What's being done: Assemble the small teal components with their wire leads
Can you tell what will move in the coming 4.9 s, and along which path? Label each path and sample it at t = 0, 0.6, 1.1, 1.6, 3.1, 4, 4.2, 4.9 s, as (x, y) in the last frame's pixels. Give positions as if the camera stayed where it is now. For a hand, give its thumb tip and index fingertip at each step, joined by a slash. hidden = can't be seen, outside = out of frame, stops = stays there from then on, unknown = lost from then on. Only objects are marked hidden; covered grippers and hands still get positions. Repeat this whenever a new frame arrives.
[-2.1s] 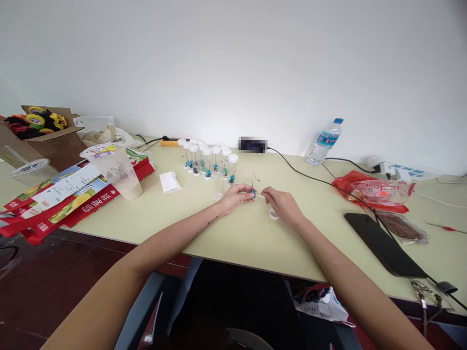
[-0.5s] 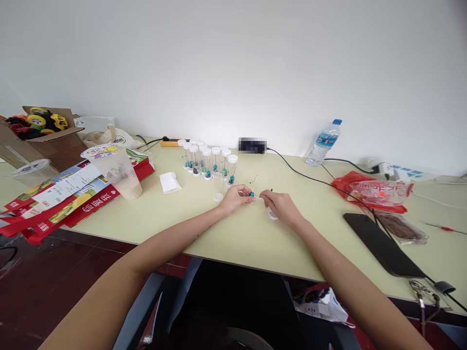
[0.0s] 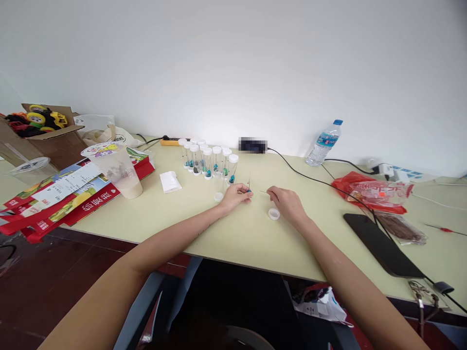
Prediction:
small black knob part: (272, 192) (272, 192) (272, 191) hidden (262, 194) stops
small metal hex key: (263, 192) (264, 204) stops
right hand: (271, 194)/(269, 197) (281, 187)/(275, 185) (274, 190)/(273, 191) (269, 190)/(261, 184) (264, 197)/(262, 192) stops

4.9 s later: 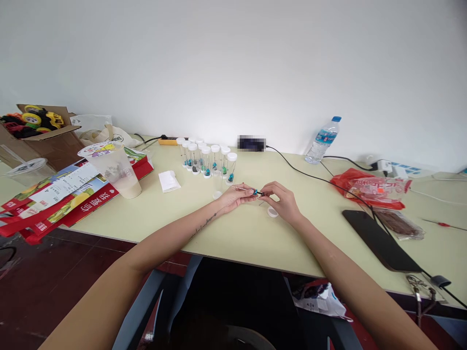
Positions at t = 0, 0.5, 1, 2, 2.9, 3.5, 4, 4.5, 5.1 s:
round white lid: (273, 212) (273, 212) (273, 212) (273, 212) (273, 212) (273, 212) (273, 212) (264, 197) (261, 197)
right hand: (263, 197)/(260, 194) (263, 196)/(261, 191) (263, 193)/(260, 188) (341, 196)/(353, 199) unknown

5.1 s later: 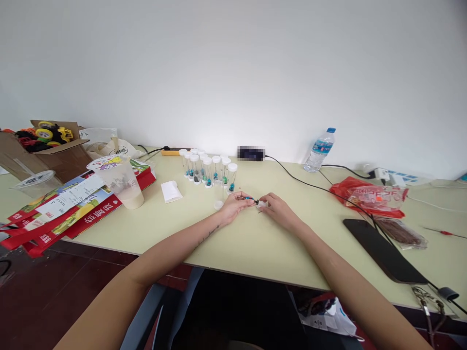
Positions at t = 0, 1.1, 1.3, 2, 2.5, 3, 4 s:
right hand: (262, 207)/(259, 202) (266, 197)/(258, 196) (266, 197)/(256, 196) (270, 196)/(256, 198) (271, 195)/(256, 197) (264, 200)/(259, 208) (261, 203)/(260, 205)

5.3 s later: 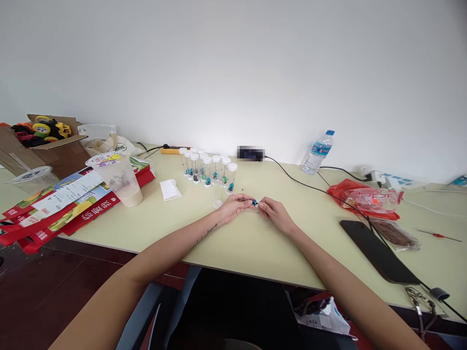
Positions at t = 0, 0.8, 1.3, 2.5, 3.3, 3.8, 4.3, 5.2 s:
teal component with thin stem: (255, 202) (255, 202) (254, 200) (254, 201) (253, 200) hidden hidden (259, 213)
small black knob part: hidden (259, 203) (260, 200) (261, 201) hidden hidden hidden (265, 216)
open clear plastic tube: (217, 196) (217, 196) (217, 196) (217, 196) (217, 196) (217, 196) (231, 192) (256, 184)
right hand: (261, 204)/(261, 209) (262, 201)/(263, 212) (270, 196)/(260, 199) (271, 207)/(268, 209) (238, 175)/(236, 175) (218, 185)/(217, 172) (191, 199)/(195, 189) (254, 183)/(256, 179)

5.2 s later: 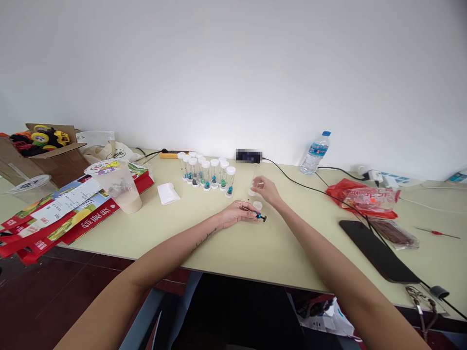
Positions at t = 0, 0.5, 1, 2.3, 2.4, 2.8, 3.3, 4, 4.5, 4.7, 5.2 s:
teal component with thin stem: (258, 216) (258, 213) (251, 200) stops
small black knob part: (264, 219) (264, 215) (256, 201) (252, 201) stops
left hand: (255, 216)/(257, 211) (255, 213)/(257, 209) (249, 202)/(249, 199) stops
right hand: (253, 186)/(254, 182) (257, 199)/(258, 197) (264, 194)/(260, 193) (254, 201)/(254, 201) (255, 201)/(254, 202) (255, 202)/(253, 197) (254, 202)/(252, 197) (254, 201)/(252, 197) (257, 198)/(252, 198) (259, 196)/(252, 198) (263, 194)/(253, 199)

